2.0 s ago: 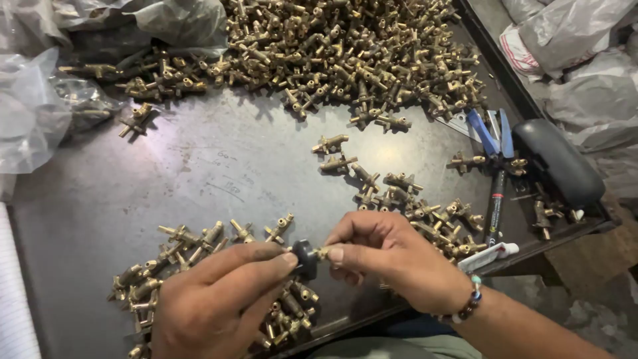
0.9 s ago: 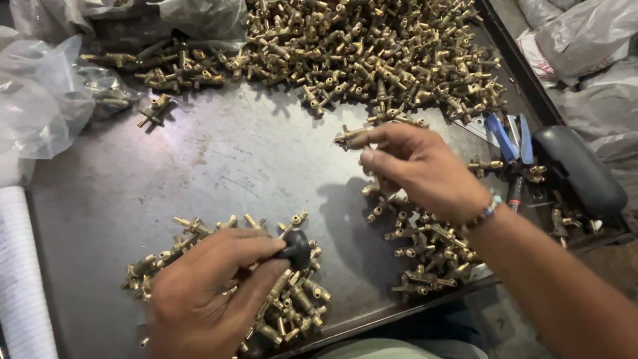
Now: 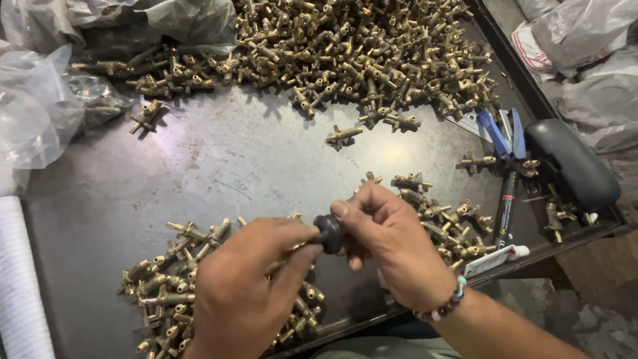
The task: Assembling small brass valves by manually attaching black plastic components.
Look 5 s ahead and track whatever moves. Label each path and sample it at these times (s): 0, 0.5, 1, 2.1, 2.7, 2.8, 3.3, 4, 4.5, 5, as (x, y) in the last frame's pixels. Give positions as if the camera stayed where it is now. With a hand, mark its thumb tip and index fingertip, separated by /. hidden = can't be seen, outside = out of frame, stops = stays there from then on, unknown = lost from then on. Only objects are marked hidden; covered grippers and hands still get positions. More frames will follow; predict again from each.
black plastic knob: (328, 233) (310, 242) (251, 246) (325, 238) (296, 268) (263, 263) (224, 265) (318, 236) stops
small brass valve: (347, 237) (332, 237) (307, 258) hidden hidden hidden hidden hidden hidden hidden
small brass valve: (344, 136) (344, 136) (344, 136) (350, 237) (322, 266) (296, 263) hidden hidden hidden hidden
small brass valve: (371, 181) (371, 181) (371, 181) (371, 181) (371, 181) (371, 181) (370, 168) (338, 232) stops
left hand: (316, 249)/(308, 229) (295, 258)/(292, 243) (241, 266)/(233, 250) (306, 253)/(307, 235) (282, 280)/(279, 262) (248, 277)/(246, 258) (208, 286)/(203, 260) (307, 254)/(298, 235) stops
right hand: (344, 205)/(349, 223) (338, 234)/(335, 230) (319, 220)/(323, 233) (353, 248)/(347, 225) (331, 269)/(331, 279) (314, 282)/(303, 262) (364, 180)/(370, 171) (360, 206)/(350, 222) (359, 210)/(348, 226) (352, 215)/(346, 228)

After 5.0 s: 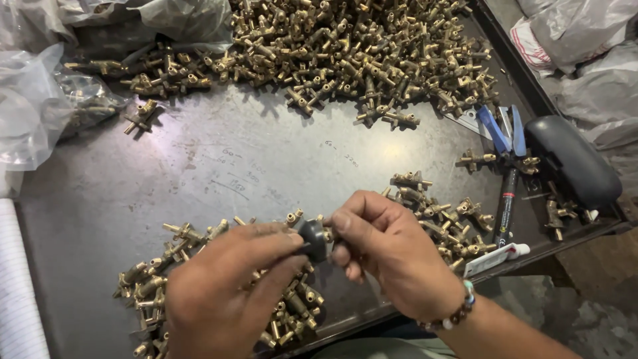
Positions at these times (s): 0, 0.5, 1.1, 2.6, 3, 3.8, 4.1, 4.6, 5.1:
black plastic knob: (310, 240) (292, 252) (214, 252) (327, 266) (320, 281) (290, 257) (329, 252) (326, 246) (305, 257)
small brass valve: (329, 234) (313, 251) hidden hidden hidden hidden hidden hidden hidden
small brass valve: (410, 182) (410, 182) (410, 182) (350, 264) (351, 273) hidden hidden hidden hidden
small brass valve: (374, 208) (374, 208) (374, 208) (374, 208) (374, 208) (382, 185) (368, 228) (358, 240) (329, 249)
left hand: (301, 257)/(291, 236) (278, 267)/(275, 245) (202, 275)/(193, 254) (311, 267)/(314, 257) (298, 297)/(299, 281) (277, 278)/(270, 257) (318, 271)/(311, 248) (312, 267)/(306, 243) (286, 261)/(291, 243)
right hand: (347, 215)/(340, 228) (322, 248)/(311, 247) (400, 182)/(405, 165) (362, 276)/(367, 261) (359, 268)/(354, 267) (372, 193)/(379, 184) (382, 231)/(375, 219) (371, 245)/(366, 234) (340, 266)/(336, 253)

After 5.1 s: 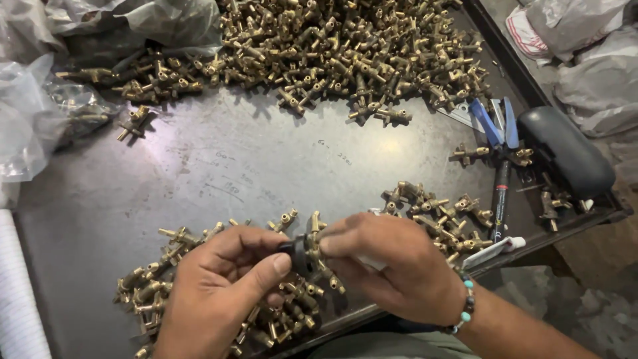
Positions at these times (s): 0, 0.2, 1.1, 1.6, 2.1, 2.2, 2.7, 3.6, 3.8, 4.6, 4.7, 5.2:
black plastic knob: (299, 255) (305, 258) (252, 244) (292, 248) (327, 243) (326, 244) (316, 265) (224, 245) (246, 239) (311, 253) (306, 255) (264, 256)
small brass valve: hidden hidden (394, 223) (394, 203) (358, 222) (357, 227) (337, 264) hidden hidden hidden hidden hidden
small brass valve: hidden hidden hidden (378, 181) (378, 181) (378, 181) (378, 181) (383, 179) (376, 168) (328, 253) (324, 253) (300, 253)
left hand: (280, 260)/(286, 242) (289, 275)/(290, 258) (243, 262)/(236, 246) (281, 262)/(272, 243) (317, 262)/(309, 241) (313, 262)/(307, 238) (296, 267)/(302, 253) (212, 268)/(204, 249) (235, 260)/(227, 238) (291, 252)/(299, 240) (288, 257)/(293, 246) (254, 272)/(247, 256)
right hand: (332, 263)/(328, 250) (333, 248)/(324, 248) (393, 237)/(379, 216) (401, 182)/(394, 181) (384, 214)/(365, 203) (380, 220)/(366, 206) (351, 282)/(351, 263) (380, 187)/(377, 164) (375, 184)/(379, 172) (346, 257)/(346, 242) (340, 260)/(341, 246) (326, 259)/(319, 236)

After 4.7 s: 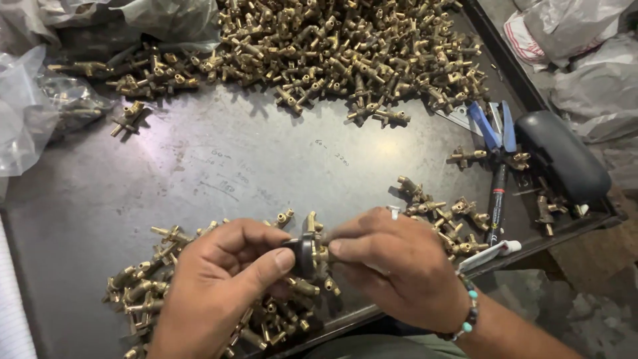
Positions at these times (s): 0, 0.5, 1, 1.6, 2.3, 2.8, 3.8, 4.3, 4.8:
black plastic knob: (303, 255) (261, 257) (263, 258) (329, 238) (305, 254) (227, 254) (342, 248) (329, 252) (214, 238)
small brass valve: (323, 254) (298, 254) hidden hidden hidden hidden hidden hidden hidden
small brass valve: (412, 188) (412, 188) (421, 168) (349, 234) (324, 238) hidden hidden hidden hidden
small brass valve: (426, 207) (426, 207) (426, 207) (426, 207) (426, 207) (426, 207) (367, 242) (351, 248) hidden
left hand: (284, 258)/(289, 246) (250, 273)/(243, 256) (250, 273)/(246, 253) (313, 255)/(310, 234) (291, 276)/(288, 260) (218, 273)/(210, 256) (331, 266)/(323, 244) (305, 266)/(304, 244) (207, 259)/(195, 243)
right hand: (338, 261)/(339, 247) (323, 260)/(316, 237) (408, 174)/(419, 165) (362, 225)/(360, 240) (331, 231)/(334, 261) (424, 214)/(416, 187) (376, 249)/(374, 236) (355, 253)/(353, 243) (395, 225)/(389, 176)

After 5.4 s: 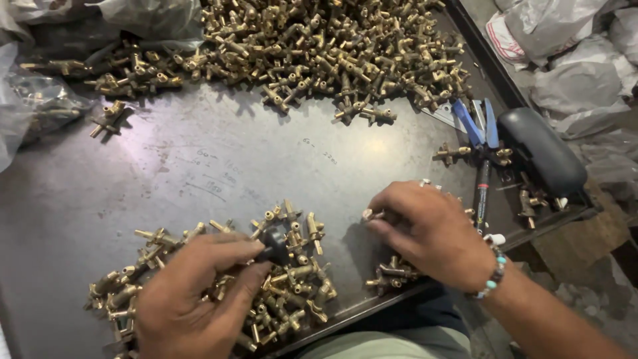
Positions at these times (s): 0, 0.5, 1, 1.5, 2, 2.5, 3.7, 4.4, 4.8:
black plastic knob: (275, 245) (324, 253) (312, 279) (268, 270) (217, 264) (323, 255) (222, 238) (266, 253) (277, 253)
small brass valve: (377, 214) (356, 243) (331, 275) (300, 270) hidden hidden hidden hidden hidden
small brass valve: hidden hidden (398, 224) (398, 224) (383, 222) (352, 254) hidden hidden hidden
small brass valve: hidden hidden hidden hidden (396, 270) hidden hidden (392, 271) (363, 205)
left hand: (261, 263)/(253, 245) (313, 272)/(303, 249) (290, 277)/(296, 266) (256, 289)/(251, 267) (202, 289)/(193, 262) (309, 271)/(303, 251) (211, 260)/(201, 242) (253, 274)/(247, 253) (263, 271)/(257, 251)
right hand: (374, 228)/(380, 216) (374, 248)/(367, 234) (349, 284)/(344, 271) (326, 283)/(317, 247) (397, 227)/(389, 213) (366, 268)/(352, 246) (333, 282)/(309, 218) (385, 291)/(385, 262) (366, 234)/(368, 210)

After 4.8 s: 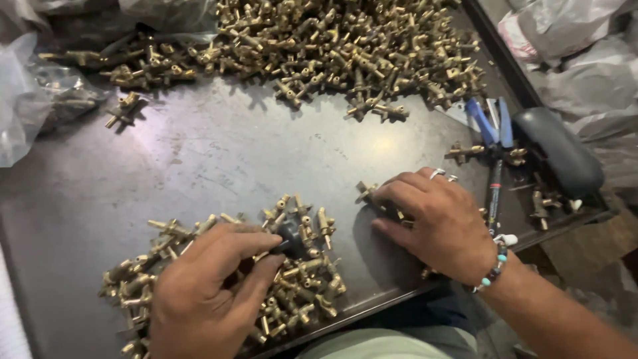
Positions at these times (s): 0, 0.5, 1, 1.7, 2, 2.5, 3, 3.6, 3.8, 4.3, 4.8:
black plastic knob: (289, 240) (319, 235) (347, 235) (342, 253) (325, 259) (295, 256) (291, 260) (341, 247) (346, 244) (333, 253) (291, 245)
small brass valve: (374, 196) (386, 186) (372, 236) (366, 247) (344, 257) (327, 248) hidden hidden hidden hidden hidden
small brass valve: hidden hidden hidden hidden hidden hidden (373, 248) (373, 235) (369, 243) (363, 246) (328, 235)
left hand: (275, 257)/(270, 237) (302, 254)/(297, 233) (332, 249)/(329, 230) (325, 267)/(323, 246) (309, 267)/(314, 252) (279, 278)/(281, 260) (277, 280)/(273, 256) (327, 262)/(323, 245) (331, 258)/(328, 240) (317, 263)/(318, 246) (280, 259)/(280, 242)
right hand: (377, 225)/(380, 201) (398, 195)/(395, 177) (378, 239)/(367, 236) (364, 263)/(353, 244) (356, 266)/(349, 241) (340, 250)/(330, 250) (372, 263)/(370, 231) (393, 239)/(377, 230) (388, 239)/(365, 242) (368, 257)/(358, 229) (359, 231)/(353, 236)

